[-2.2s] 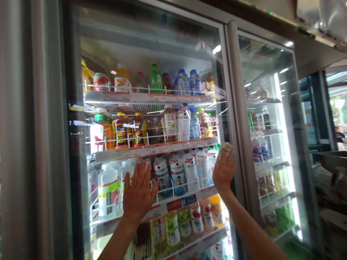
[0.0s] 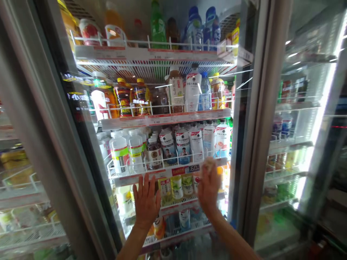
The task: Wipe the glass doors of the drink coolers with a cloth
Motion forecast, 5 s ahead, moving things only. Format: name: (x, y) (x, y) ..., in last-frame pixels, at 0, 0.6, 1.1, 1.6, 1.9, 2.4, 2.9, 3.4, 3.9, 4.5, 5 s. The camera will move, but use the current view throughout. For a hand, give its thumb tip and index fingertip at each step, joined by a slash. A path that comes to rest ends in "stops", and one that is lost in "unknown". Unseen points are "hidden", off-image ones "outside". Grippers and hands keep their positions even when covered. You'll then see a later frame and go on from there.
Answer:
small beige cloth: (209, 167) (181, 168) (190, 162) (138, 181) (191, 161) (196, 155) (231, 138) (188, 132) (206, 110) (153, 125) (184, 92)
left hand: (156, 189)/(154, 178) (128, 210)/(120, 194) (104, 216)/(97, 198) (113, 208)/(103, 191) (121, 205)/(114, 189) (137, 190)/(130, 176) (136, 181)/(125, 167) (135, 169)/(121, 154) (119, 152)/(102, 135) (121, 148)/(100, 131) (119, 145)/(100, 126)
right hand: (200, 182)/(202, 170) (182, 184)/(177, 171) (168, 182)/(171, 167) (149, 191)/(145, 177) (177, 176)/(180, 162) (199, 164)/(200, 151) (214, 152)/(219, 139) (202, 141)/(200, 127) (198, 125)/(198, 112) (173, 131)/(171, 114) (174, 114)/(175, 93)

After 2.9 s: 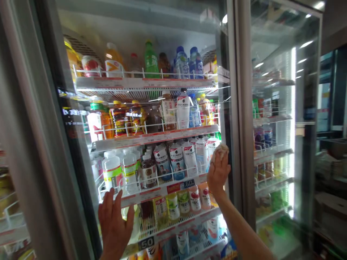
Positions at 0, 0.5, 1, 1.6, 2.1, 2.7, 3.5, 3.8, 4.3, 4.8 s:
small beige cloth: (221, 153) (181, 149) (196, 129) (148, 145) (175, 116) (158, 106) (122, 69) (62, 86) (69, 179) outside
left hand: (131, 204)/(120, 190) (130, 191)/(117, 177) (115, 175)/(98, 159) (117, 170)/(98, 155) (114, 167)/(98, 150) (108, 130)/(98, 113) (86, 115)/(70, 96) (34, 116)/(4, 88) outside outside
right hand: (207, 168)/(210, 155) (195, 157)/(192, 145) (190, 143)/(189, 131) (168, 150)/(165, 135) (168, 135)/(168, 118) (174, 113)/(170, 97) (120, 93)/(108, 75) (84, 98)/(60, 83) (95, 179)/(55, 186) outside

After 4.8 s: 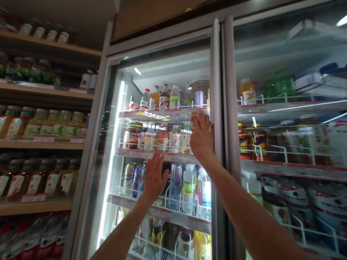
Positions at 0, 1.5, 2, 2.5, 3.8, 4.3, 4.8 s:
small beige cloth: (198, 118) (132, 143) (124, 133) (98, 128) (149, 152) (124, 151) (94, 157)
left hand: (166, 170)/(163, 156) (136, 148)/(136, 140) (122, 140)/(127, 133) (114, 134)/(115, 125) (139, 158)/(148, 150) (125, 163)/(127, 153) (109, 169)/(104, 158)

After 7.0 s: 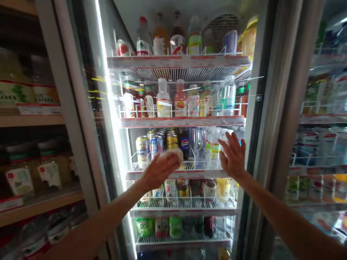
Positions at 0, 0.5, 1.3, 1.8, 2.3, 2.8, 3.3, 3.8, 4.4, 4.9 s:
small beige cloth: (173, 157) (153, 151) (120, 137) (139, 124) (160, 123) (113, 102) (174, 106) (184, 107) (197, 107) (191, 72)
left hand: (166, 170)/(178, 164) (148, 163)/(157, 155) (137, 151)/(135, 139) (149, 137)/(147, 123) (156, 134)/(161, 121) (138, 119)/(133, 103) (163, 115)/(169, 106) (134, 101)/(136, 98) (183, 112)/(193, 103) (198, 99)/(205, 86)
right hand: (220, 152)/(218, 140) (221, 152)/(218, 142) (222, 152)/(218, 142) (222, 151)/(219, 141) (222, 152)/(218, 142) (222, 152)/(219, 143) (223, 153)/(220, 143) (225, 157)/(221, 144) (222, 152)/(218, 142) (224, 151)/(224, 139)

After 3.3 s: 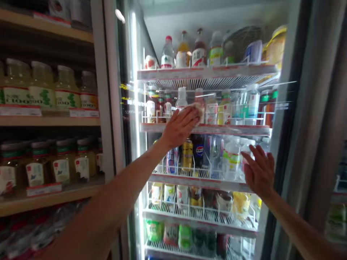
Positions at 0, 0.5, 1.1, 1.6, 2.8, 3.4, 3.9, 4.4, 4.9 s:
small beige cloth: (196, 112) (206, 113) (219, 114) (215, 79) (257, 135) (249, 143) (239, 152) (206, 162) (215, 221)
left hand: (184, 120)/(190, 111) (159, 106)/(159, 103) (205, 118)/(215, 109) (220, 105)/(229, 92) (246, 159)/(265, 153) (210, 166)/(215, 151) (180, 173)/(179, 161) (171, 200)/(172, 186) (168, 225)/(170, 204)
right hand: (246, 163)/(243, 152) (248, 168)/(244, 153) (245, 162)/(241, 151) (247, 161)/(248, 148) (312, 179)/(326, 162) (238, 153)/(248, 138) (238, 174)/(229, 161) (213, 188)/(200, 182) (225, 214)/(211, 213)

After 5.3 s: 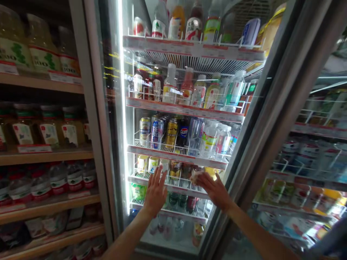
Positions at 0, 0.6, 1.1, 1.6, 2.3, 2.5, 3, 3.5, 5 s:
small beige cloth: (197, 178) (187, 156) (156, 174) (151, 174) (169, 173) (210, 201) (175, 197) (144, 181) (148, 192)
left hand: (162, 184)/(167, 169) (152, 184)/(152, 169) (123, 188)/(130, 173) (124, 188)/(129, 175) (125, 182)/(122, 174) (128, 184)/(124, 173) (132, 188)/(125, 186) (132, 189)/(124, 187) (150, 205)/(153, 200)
right hand: (211, 178)/(199, 173) (192, 168)/(185, 159) (164, 177)/(155, 175) (159, 180)/(150, 174) (175, 182)/(173, 177) (203, 198)/(209, 189) (169, 195)/(172, 190) (151, 189)/(148, 181) unknown

